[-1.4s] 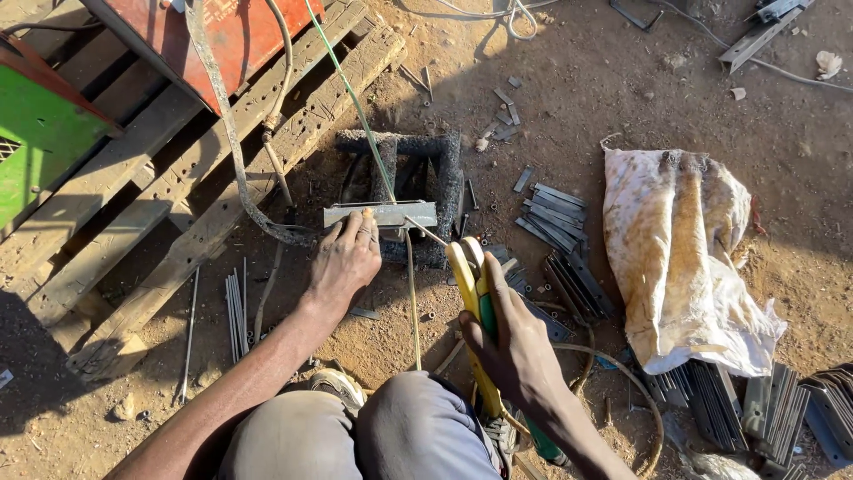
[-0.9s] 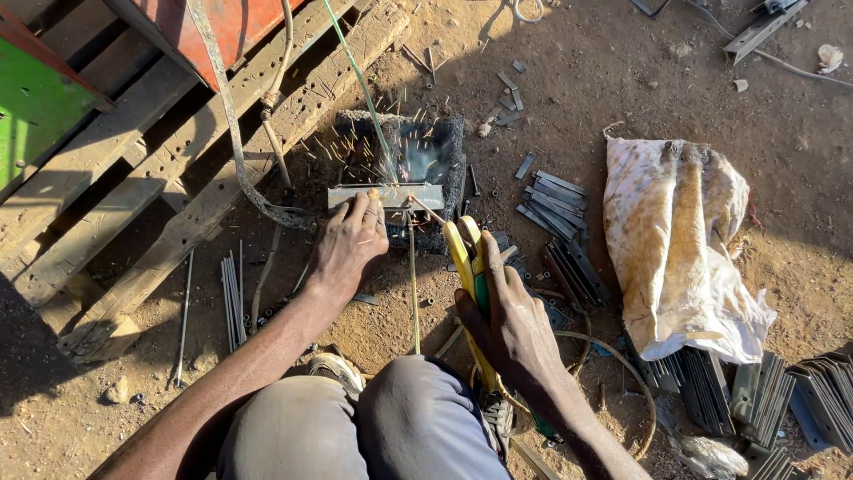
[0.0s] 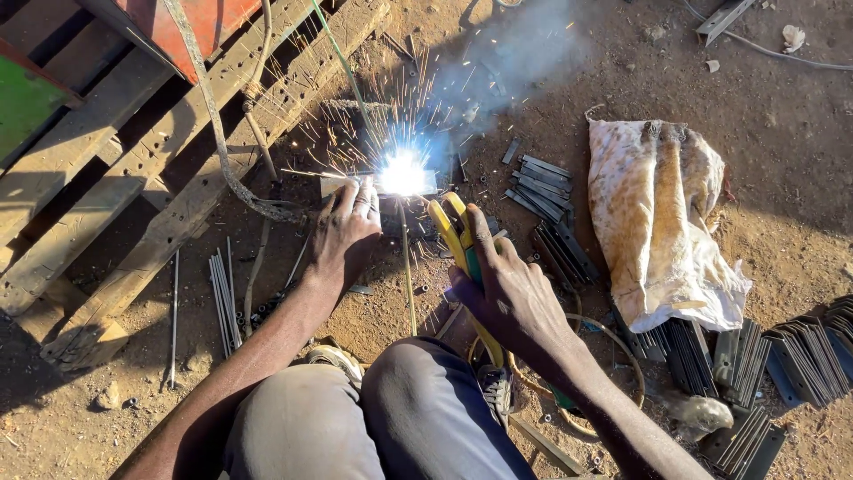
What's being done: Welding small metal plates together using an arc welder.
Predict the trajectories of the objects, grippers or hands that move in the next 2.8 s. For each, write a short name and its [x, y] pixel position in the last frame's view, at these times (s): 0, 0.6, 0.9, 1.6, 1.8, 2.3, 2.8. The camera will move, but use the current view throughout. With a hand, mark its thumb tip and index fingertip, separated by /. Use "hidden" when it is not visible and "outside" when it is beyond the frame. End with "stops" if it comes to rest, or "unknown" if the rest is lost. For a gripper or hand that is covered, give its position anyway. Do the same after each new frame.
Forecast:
yellow and green welding electrode holder: [467, 264] [478, 259] [481, 263] [471, 266] [468, 268] [467, 270] [448, 245]
left hand: [374, 203]/[368, 186] [371, 199]/[370, 188] [358, 213]/[370, 193] [360, 215]/[369, 191] [364, 214]/[376, 193] [371, 230]/[374, 219] [368, 236]/[370, 229]
right hand: [458, 278]/[474, 205] [470, 274]/[489, 201] [469, 273]/[493, 205] [460, 282]/[482, 213] [457, 279]/[482, 214] [450, 278]/[478, 212] [431, 258]/[453, 180]

